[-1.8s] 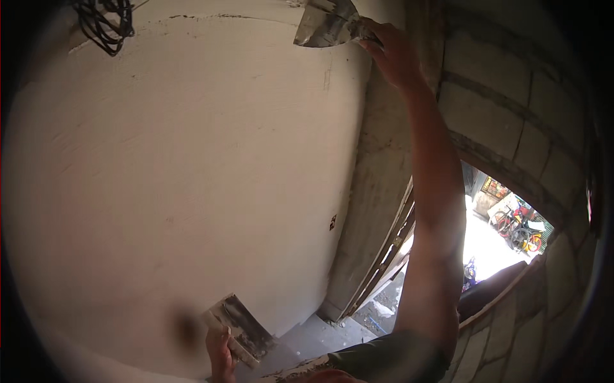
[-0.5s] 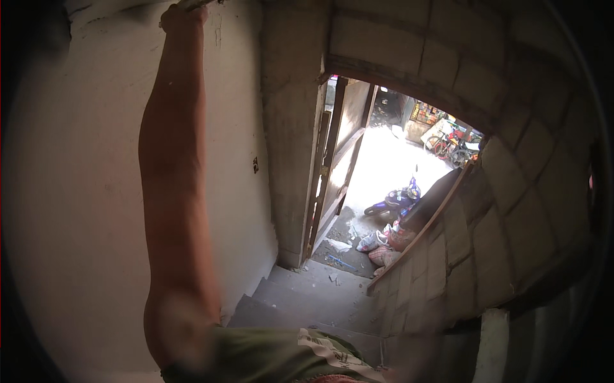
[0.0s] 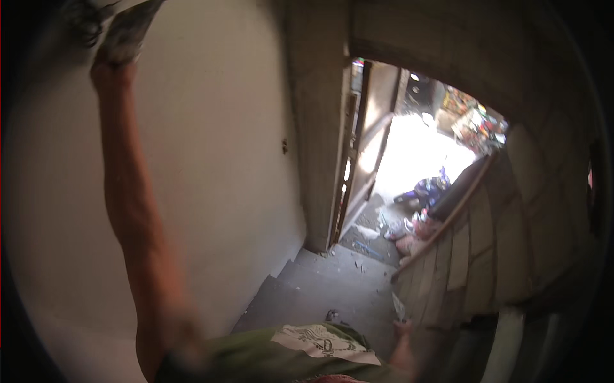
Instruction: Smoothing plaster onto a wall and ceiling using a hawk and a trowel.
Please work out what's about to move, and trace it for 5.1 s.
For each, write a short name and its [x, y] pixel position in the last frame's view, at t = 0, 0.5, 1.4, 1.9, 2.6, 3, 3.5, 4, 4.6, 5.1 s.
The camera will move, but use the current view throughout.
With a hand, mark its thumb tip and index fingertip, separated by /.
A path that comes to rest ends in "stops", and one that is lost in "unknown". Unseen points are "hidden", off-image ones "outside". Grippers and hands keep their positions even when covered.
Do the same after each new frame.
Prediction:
putty knife with blue and black handle: [399, 308] [415, 348] outside [487, 366] [503, 365] [434, 332] [350, 307] [283, 277] [269, 146] hidden
rectangular metal plastering trowel: [131, 31] [256, 266] [354, 302] [379, 302] [431, 321] [415, 319] [302, 318] [260, 291] [173, 218] [120, 114]
left hand: [137, 31]/[140, 22] [254, 258]/[264, 259] [358, 289]/[356, 290] [382, 289]/[382, 291] [433, 304]/[433, 310] [415, 303]/[419, 308] [284, 304]/[296, 295] [246, 275]/[260, 274] [161, 241]/[156, 225] [126, 130]/[114, 121]
right hand: [387, 324]/[393, 324] [408, 361]/[413, 362] outside [476, 371]/[480, 373] [485, 376]/[491, 375] [440, 351]/[448, 342] [370, 322]/[371, 312] [314, 278]/[307, 282] [251, 160]/[253, 160] outside

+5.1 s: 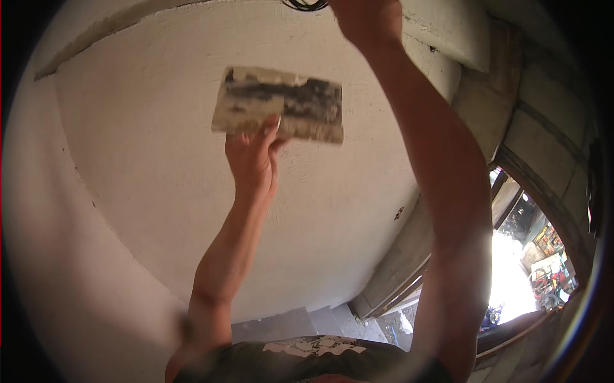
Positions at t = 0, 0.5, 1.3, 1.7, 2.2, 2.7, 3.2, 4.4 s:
rectangular metal plastering trowel: [278, 104] [284, 19] [295, 8] [276, 34] [271, 16] [272, 17] hidden [257, 11]
left hand: [279, 124]/[268, 106] [287, 16]/[272, 17] outside [269, 32]/[266, 31] [265, 13]/[259, 11] [262, 10]/[257, 7] outside outside

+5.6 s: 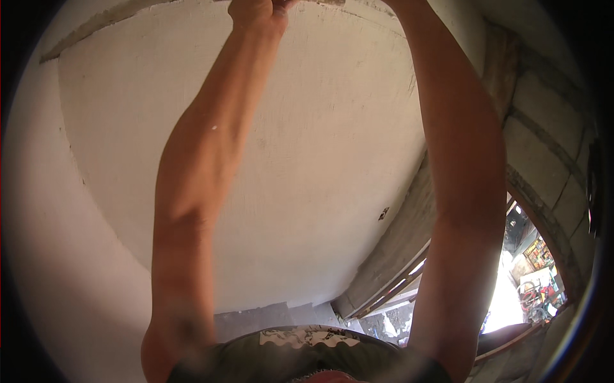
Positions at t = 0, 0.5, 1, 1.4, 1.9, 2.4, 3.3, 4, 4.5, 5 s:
putty knife with blue and black handle: hidden hidden [316, 198] [278, 200] [339, 99] [274, 27] [317, 75] [371, 267] [366, 317] [368, 331]
rectangular metal plastering trowel: [305, 2] [230, 98] [206, 154] [236, 173] [237, 249] [222, 263] [210, 184] [255, 13] [259, 26] [286, 13]
left hand: outside [208, 88]/[203, 81] [185, 145]/[186, 137] [222, 174]/[217, 164] [227, 246]/[218, 239] [212, 258]/[211, 256] [195, 183]/[193, 175] [238, 12]/[234, 12] [246, 28]/[249, 23] [279, 10]/[265, 11]
right hand: outside outside [324, 228]/[318, 213] [295, 227]/[293, 215] [336, 138]/[346, 114] [262, 63]/[277, 40] [316, 119]/[331, 98] [369, 290]/[377, 277] [364, 332]/[369, 326] [363, 343]/[370, 339]

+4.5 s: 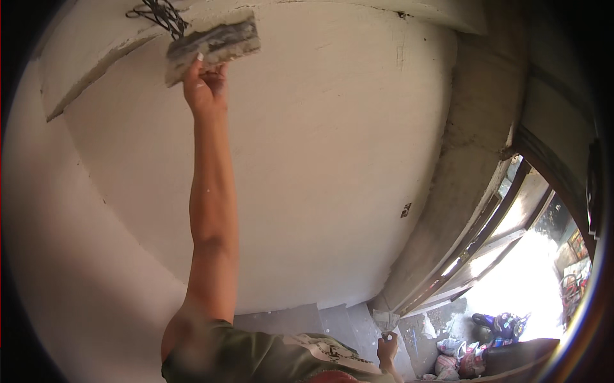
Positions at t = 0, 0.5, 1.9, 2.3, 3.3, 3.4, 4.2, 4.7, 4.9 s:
putty knife with blue and black handle: [387, 324] [390, 338] [290, 127] [290, 38] [251, 26] [251, 22] [275, 26] [247, 21] [295, 56]
rectangular metal plastering trowel: [213, 48] [243, 25] [244, 194] [233, 244] [250, 270] [252, 270] [258, 273] [257, 275] [236, 230]
left hand: [199, 55]/[203, 48] [232, 25]/[225, 29] [236, 205]/[238, 187] [229, 252]/[229, 243] [244, 275]/[247, 270] [245, 276]/[249, 271] [251, 279]/[253, 271] [252, 279]/[256, 270] [232, 240]/[234, 228]
right hand: [382, 339]/[389, 333] [383, 350]/[391, 347] [310, 165]/[309, 155] [295, 83]/[306, 59] [262, 49]/[283, 33] [261, 41]/[282, 28] [289, 47]/[305, 34] [250, 43]/[274, 28] [306, 85]/[328, 71]

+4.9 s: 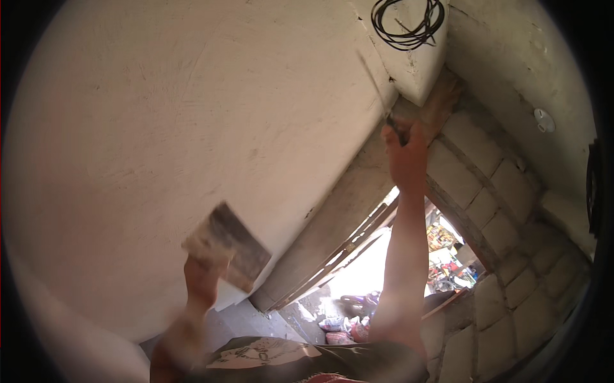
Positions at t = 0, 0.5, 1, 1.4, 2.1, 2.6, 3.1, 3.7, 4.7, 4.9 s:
putty knife with blue and black handle: [380, 98] [341, 226] [316, 329] [317, 325] [364, 58] [365, 66] [366, 74] [329, 22] [311, 121] [247, 246]
rectangular metal plastering trowel: [226, 246] [323, 14] outside outside [189, 330] [186, 321] [185, 321] [207, 295] [199, 273] [213, 238]
left hand: [226, 260]/[217, 245] [329, 9]/[308, 4] outside outside [185, 339]/[169, 325] [178, 328]/[164, 312] [177, 330]/[165, 317] [201, 303]/[185, 288] [183, 272]/[172, 252] [193, 228]/[199, 214]
right hand: [389, 130]/[398, 126] [344, 246]/[349, 244] [321, 335]/[324, 334] [321, 337]/[324, 334] [360, 84]/[367, 84] [393, 49]/[397, 54] [363, 116]/[375, 107] [306, 65]/[322, 65] [305, 167]/[312, 156] [280, 246]/[280, 227]

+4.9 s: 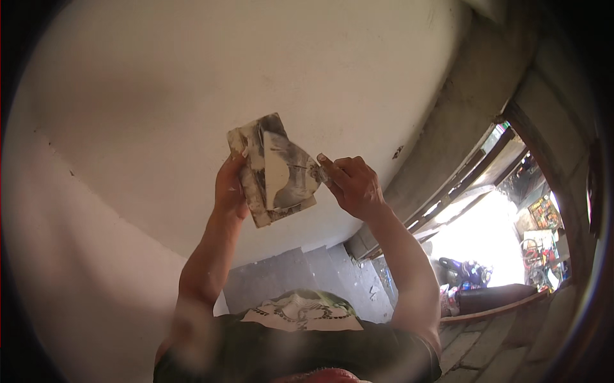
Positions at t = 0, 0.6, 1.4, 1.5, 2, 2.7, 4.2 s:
putty knife with blue and black handle: [293, 172] [324, 152] outside outside outside outside [332, 99]
rectangular metal plastering trowel: [261, 165] [237, 130] [246, 172] [243, 183] [225, 212] [231, 207] [267, 128]
left hand: [238, 155]/[250, 145] [236, 153]/[220, 132] [234, 172]/[221, 156] [233, 181]/[219, 166] [216, 207]/[205, 196] [221, 201]/[217, 199] [240, 111]/[252, 102]
right hand: [332, 175]/[326, 153] [365, 178]/[361, 157] [348, 20]/[366, 6] [343, 4]/outside outside outside [366, 117]/[360, 100]

